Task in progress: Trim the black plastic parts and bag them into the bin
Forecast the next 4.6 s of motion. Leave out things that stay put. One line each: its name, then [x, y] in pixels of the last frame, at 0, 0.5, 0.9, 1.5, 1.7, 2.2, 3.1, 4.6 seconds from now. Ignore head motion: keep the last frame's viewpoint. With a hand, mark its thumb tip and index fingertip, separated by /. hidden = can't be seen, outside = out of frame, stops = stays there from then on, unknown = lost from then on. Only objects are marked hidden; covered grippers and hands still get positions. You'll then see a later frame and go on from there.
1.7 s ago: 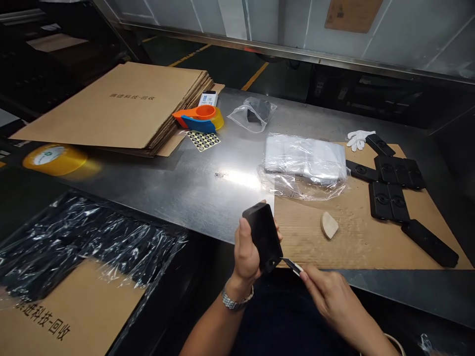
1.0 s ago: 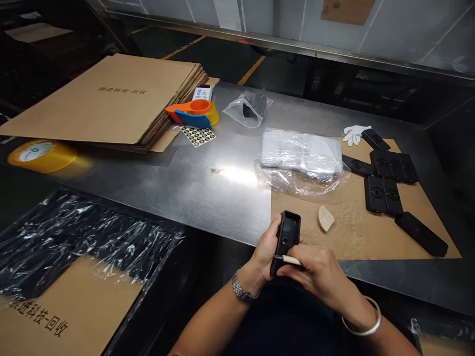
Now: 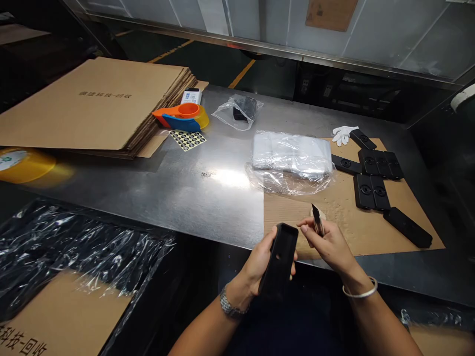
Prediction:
black plastic shell: [279, 262] [282, 263] [275, 247] [276, 242] [297, 243] [284, 237] [286, 257] [286, 260]
utility knife: [318, 223] [308, 229] [296, 251] [314, 240] [319, 237] [319, 263] [301, 251] [304, 247]
left hand: [276, 227]/[298, 256] [277, 229]/[297, 241] [263, 218]/[289, 236] [274, 217]/[292, 227] [299, 244]/[306, 240] [275, 224]/[270, 211] [280, 242]/[273, 224] [283, 244]/[280, 226]
right hand: [300, 231]/[296, 231] [293, 232]/[293, 231] [281, 269]/[280, 235] unknown

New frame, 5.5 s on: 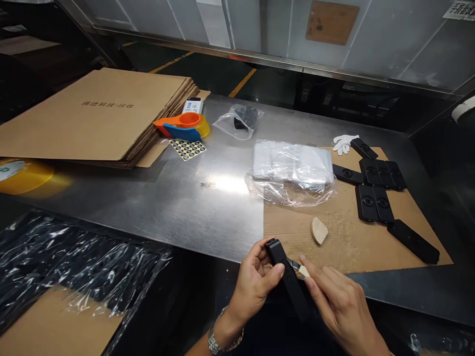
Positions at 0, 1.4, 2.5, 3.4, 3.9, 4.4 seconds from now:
black plastic shell: [288, 279] [290, 275] [288, 240] stops
utility knife: [307, 274] [323, 257] hidden [352, 243] stops
small clear plastic bag: hidden hidden [281, 187] [279, 184] [277, 196] [283, 200]
left hand: [283, 263]/[276, 240] [283, 259]/[274, 233] [279, 246]/[269, 232] [278, 188]/[280, 191] [276, 186]/[282, 191] [272, 194]/[277, 196]
right hand: [310, 280]/[299, 256] [325, 264]/[318, 243] [283, 188]/[279, 190] [279, 194]/[280, 202] [283, 191]/[282, 192] [298, 191]/[299, 198]

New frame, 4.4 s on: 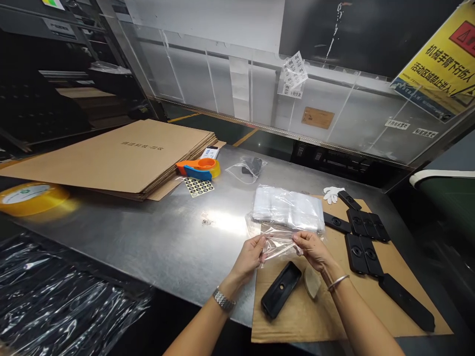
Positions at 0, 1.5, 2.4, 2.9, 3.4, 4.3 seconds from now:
black plastic shell: [281, 290] [281, 290] [284, 294] [284, 311] [281, 295] [241, 288]
small clear plastic bag: [279, 244] [269, 249] [267, 255] [269, 266] [277, 273] [238, 290]
left hand: [269, 237]/[274, 240] [263, 263]/[263, 271] [257, 267]/[263, 262] [265, 281]/[273, 273] [270, 298]/[279, 289] [203, 270]/[223, 291]
right hand: [292, 236]/[293, 243] [274, 266]/[273, 263] [292, 304]/[292, 316] [291, 312]/[288, 331] [293, 301]/[291, 294] [240, 276]/[236, 273]

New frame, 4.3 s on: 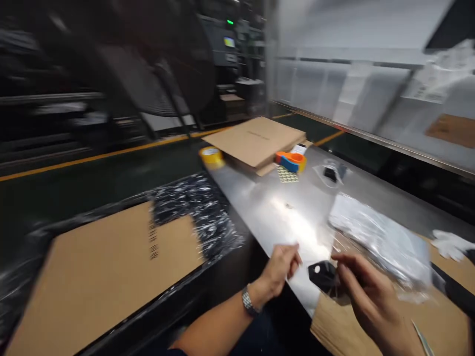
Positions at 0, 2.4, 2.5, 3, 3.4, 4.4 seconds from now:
black plastic shell: hidden outside outside [348, 312] [337, 331] [327, 301]
beige wedge-shaped block: [388, 329] [388, 329] [388, 329] [387, 324] [350, 341] outside
left hand: [298, 242]/[306, 269] [363, 274]/[365, 263] [382, 300]/[383, 275] [359, 333]/[357, 316] [351, 347]/[366, 341] [322, 270]/[339, 283]
right hand: [336, 266]/[329, 262] outside outside [381, 318]/[382, 304] outside/[374, 328] outside/[367, 349]

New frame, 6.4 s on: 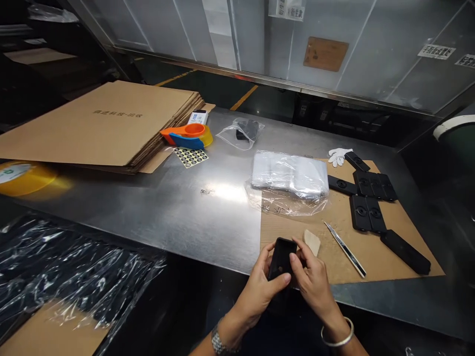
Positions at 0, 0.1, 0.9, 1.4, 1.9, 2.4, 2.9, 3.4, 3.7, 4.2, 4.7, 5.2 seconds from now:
black plastic shell: [281, 267] [279, 275] [259, 249] [254, 250] [251, 252] [241, 253] [234, 259] [239, 253] [248, 253] [246, 255] [247, 256] [252, 254]
utility knife: [345, 249] [345, 249] [294, 296] [276, 312] [275, 313] [279, 309] [272, 313] [281, 287] [287, 289] [285, 295] [286, 294] [289, 291]
left hand: [292, 272]/[283, 244] [291, 271]/[284, 248] [244, 234]/[271, 241] [238, 235]/[269, 243] [233, 243]/[261, 239] [218, 250]/[254, 242] [206, 265]/[215, 234] [219, 248]/[245, 238] [231, 241]/[257, 241] [228, 242]/[258, 244] [230, 242]/[258, 244] [236, 239]/[262, 243]
right hand: [292, 257]/[290, 240] [308, 249]/[302, 237] [292, 302]/[293, 322] [270, 311]/[276, 337] [267, 312]/[272, 338] [279, 318]/[271, 300] [281, 318]/[272, 294] [297, 301]/[282, 274] [299, 301]/[285, 274] [292, 307]/[283, 279] [295, 303]/[285, 279] [296, 298]/[287, 286]

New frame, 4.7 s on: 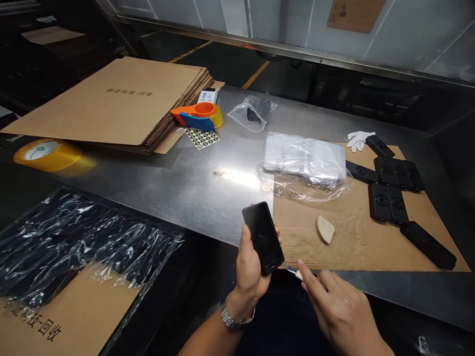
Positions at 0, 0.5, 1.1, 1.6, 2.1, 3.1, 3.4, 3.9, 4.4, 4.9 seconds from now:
black plastic shell: [263, 237] [267, 236] [275, 235] [296, 251] [300, 275] [294, 260] [288, 251] [286, 249] [292, 237] [301, 224]
utility knife: [301, 276] [303, 273] [315, 285] [304, 272] [330, 246] [320, 262] [331, 278] [318, 272] [355, 242] [370, 235]
left hand: [246, 222]/[273, 226] [251, 220]/[277, 225] [262, 219]/[287, 229] [290, 233]/[307, 248] [297, 246]/[314, 270] [288, 239]/[305, 243] [280, 233]/[301, 249] [274, 233]/[298, 242] [294, 223]/[299, 227] [300, 223]/[295, 205]
right hand: [311, 285]/[300, 262] [311, 281]/[302, 268] [303, 281]/[299, 289] [288, 276]/[301, 284] [313, 244]/[308, 244] [300, 271]/[302, 242] [311, 276]/[308, 250] [304, 273]/[300, 258] [343, 239]/[341, 234] [334, 197]/[329, 194]

